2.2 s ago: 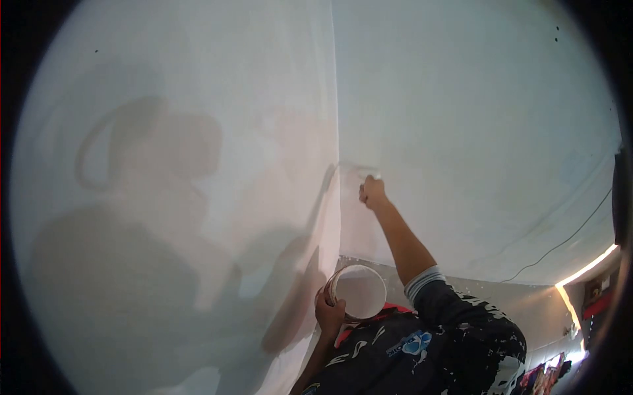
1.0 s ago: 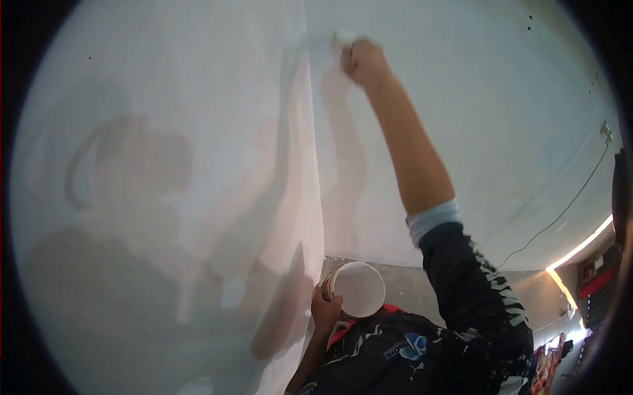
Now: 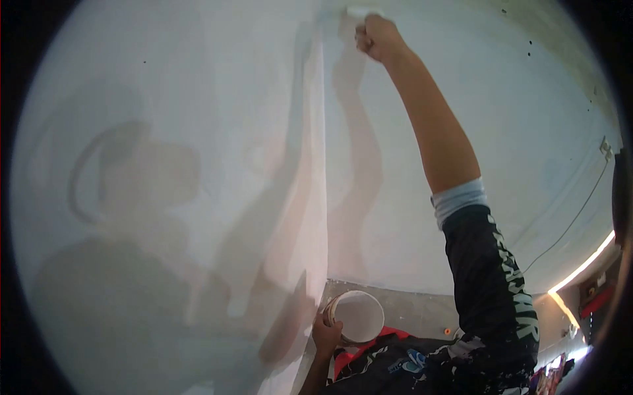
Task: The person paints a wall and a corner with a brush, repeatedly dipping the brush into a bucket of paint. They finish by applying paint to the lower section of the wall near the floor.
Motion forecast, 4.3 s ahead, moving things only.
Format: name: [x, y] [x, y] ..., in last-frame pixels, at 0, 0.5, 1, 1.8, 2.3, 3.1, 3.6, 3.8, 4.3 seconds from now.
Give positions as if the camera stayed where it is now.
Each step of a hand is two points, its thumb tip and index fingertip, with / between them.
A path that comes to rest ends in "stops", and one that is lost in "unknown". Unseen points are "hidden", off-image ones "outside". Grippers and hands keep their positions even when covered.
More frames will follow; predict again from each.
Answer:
white paint bucket: [355, 316] [352, 315] [335, 340] [373, 348] [381, 342] [394, 333] [398, 331] [397, 333] [397, 339]
wide paint brush: [362, 14] [337, 133] [364, 239] [379, 324] [390, 299] [402, 333] [397, 340] [396, 341] [396, 345]
left hand: [338, 321]/[328, 322] [337, 323]/[328, 321] [323, 351]/[315, 357] [364, 359]/[360, 366] [372, 358]/[364, 364] [382, 352]/[377, 360] [390, 348]/[378, 355] [390, 349]/[378, 355] [389, 356]/[376, 362]
right hand: [362, 21]/[360, 22] [336, 136]/[332, 142] [371, 246]/[373, 251] [400, 311]/[399, 311] [408, 291]/[408, 289] [410, 318]/[400, 323] [396, 335]/[391, 334] [396, 335]/[388, 337] [399, 339]/[388, 346]

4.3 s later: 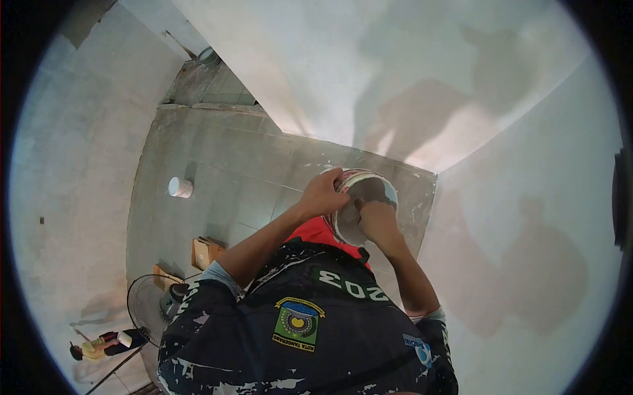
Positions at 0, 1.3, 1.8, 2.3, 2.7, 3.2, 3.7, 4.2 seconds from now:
white paint bucket: [363, 204] [271, 144] [268, 142] [267, 133] [279, 131] [296, 132] stops
wide paint brush: [356, 209] [277, 141] [281, 139] [273, 132] [292, 143] [304, 143] [305, 146] [320, 103]
left hand: [344, 192]/[339, 180] [259, 133]/[260, 129] [257, 129]/[258, 125] [254, 125]/[252, 122] [265, 124]/[260, 122] [278, 122]/[275, 121] stops
right hand: [363, 212]/[357, 201] [280, 147]/[282, 146] [280, 146]/[284, 143] [280, 136]/[288, 140] [306, 153]/[303, 161] [319, 159]/[316, 165] [317, 158]/[314, 165] [329, 121]/[328, 127]

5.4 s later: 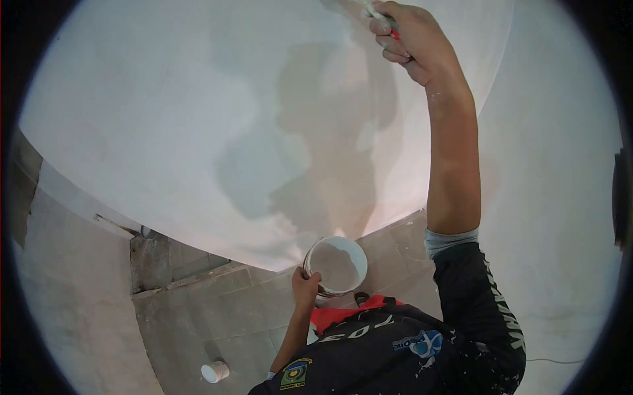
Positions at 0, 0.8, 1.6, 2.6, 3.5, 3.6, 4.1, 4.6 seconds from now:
white paint bucket: [335, 266] [334, 268] [333, 268] [332, 272] [324, 277] stops
wide paint brush: [364, 5] [393, 61] [392, 127] [404, 79] [392, 137] [383, 156] [378, 162] [363, 195]
left hand: [318, 274]/[310, 276] [316, 273]/[309, 275] [315, 273]/[307, 275] [313, 278]/[305, 280] [306, 284]/[299, 286] stops
right hand: [378, 8]/[375, 26] [414, 75]/[413, 89] [405, 131]/[404, 142] [420, 100]/[416, 109] [400, 157]/[397, 165] [391, 170]/[389, 177] [386, 172]/[383, 180] [368, 201]/[368, 208]

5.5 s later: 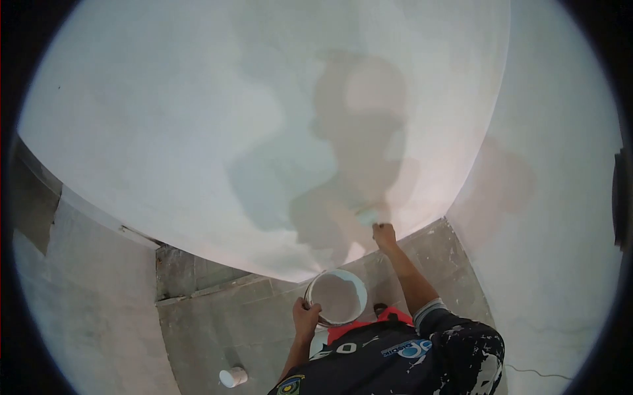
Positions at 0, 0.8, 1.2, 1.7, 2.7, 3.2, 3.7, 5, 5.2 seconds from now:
white paint bucket: [336, 297] [333, 298] [328, 302] [314, 310] [291, 335] [292, 335] [302, 327] [288, 342] [281, 342]
wide paint brush: [368, 216] [339, 179] [331, 164] [305, 120] [318, 146] outside [327, 181] [140, 78] [242, 175]
left hand: [318, 304]/[310, 307] [315, 304]/[309, 308] [311, 309]/[304, 312] [299, 315]/[294, 314] [280, 341]/[275, 335] [281, 338]/[275, 336] [289, 331]/[284, 328] [276, 344]/[272, 343] [268, 342]/[264, 339]
right hand: [373, 216]/[374, 225] [349, 193]/[350, 204] [340, 170]/[342, 184] [322, 138]/[323, 155] [335, 146]/[335, 159] outside [341, 168]/[341, 180] [156, 77]/[164, 92] [253, 184]/[262, 201]

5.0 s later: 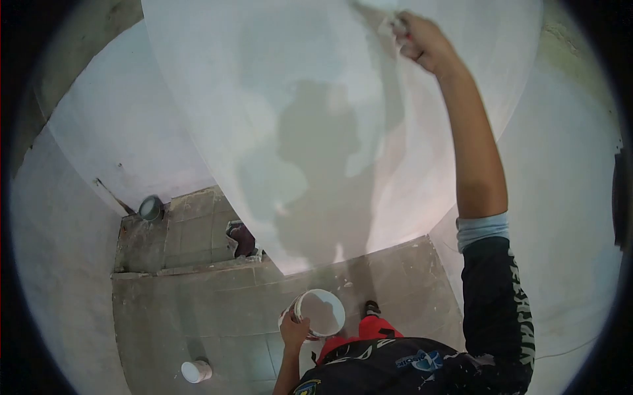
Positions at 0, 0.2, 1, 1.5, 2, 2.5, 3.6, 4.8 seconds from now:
white paint bucket: [318, 314] [311, 314] [305, 312] [304, 303] [302, 300] [303, 299] [314, 278] [316, 277]
wide paint brush: [379, 5] [362, 118] [313, 316] [304, 304] [293, 288] [295, 306] [333, 279] [397, 108]
left hand: [305, 317]/[296, 317] [296, 314]/[288, 312] [280, 303]/[275, 300] [281, 301]/[276, 296] [275, 300]/[270, 299] [274, 296]/[269, 297] [290, 274]/[284, 275] [295, 277]/[287, 280]
right hand: [395, 16]/[389, 27] [370, 128]/[370, 144] [328, 308]/[324, 304] [315, 309]/[316, 307] [298, 301]/[299, 299] [309, 306]/[309, 305] [361, 275]/[359, 283] [408, 125]/[405, 135]

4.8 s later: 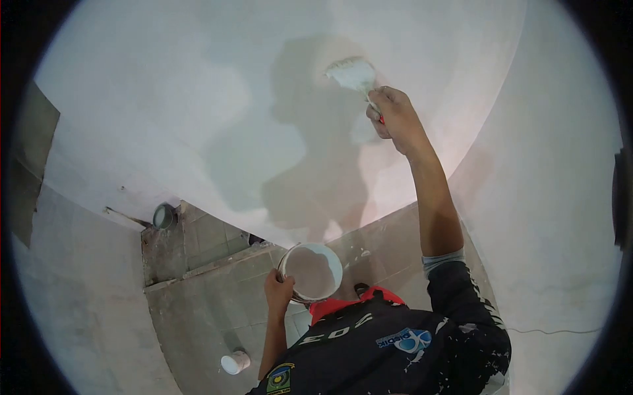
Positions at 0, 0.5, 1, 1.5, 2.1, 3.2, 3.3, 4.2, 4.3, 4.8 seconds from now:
white paint bucket: [311, 273] [315, 269] [318, 268] [320, 266] [324, 266] [318, 272] [316, 274] [307, 286] [305, 288] [302, 291]
wide paint brush: [354, 75] [366, 158] [371, 130] [382, 71] [378, 133] [344, 104] [339, 131] [330, 174] [333, 200] [309, 131]
left hand: [289, 276]/[282, 280] [294, 273]/[286, 277] [295, 271]/[288, 275] [299, 271]/[291, 273] [302, 267]/[294, 270] [296, 276]/[288, 280] [294, 278]/[285, 282] [287, 294]/[280, 298] stops
right hand: [373, 94]/[372, 107] [374, 164]/[373, 172] [380, 144]/[377, 152] [401, 91]/[394, 102] [389, 137]/[390, 148] [360, 132]/[354, 145] [353, 152]/[350, 162] [336, 186]/[336, 195] [338, 203]/[338, 212] [323, 157]/[322, 171]

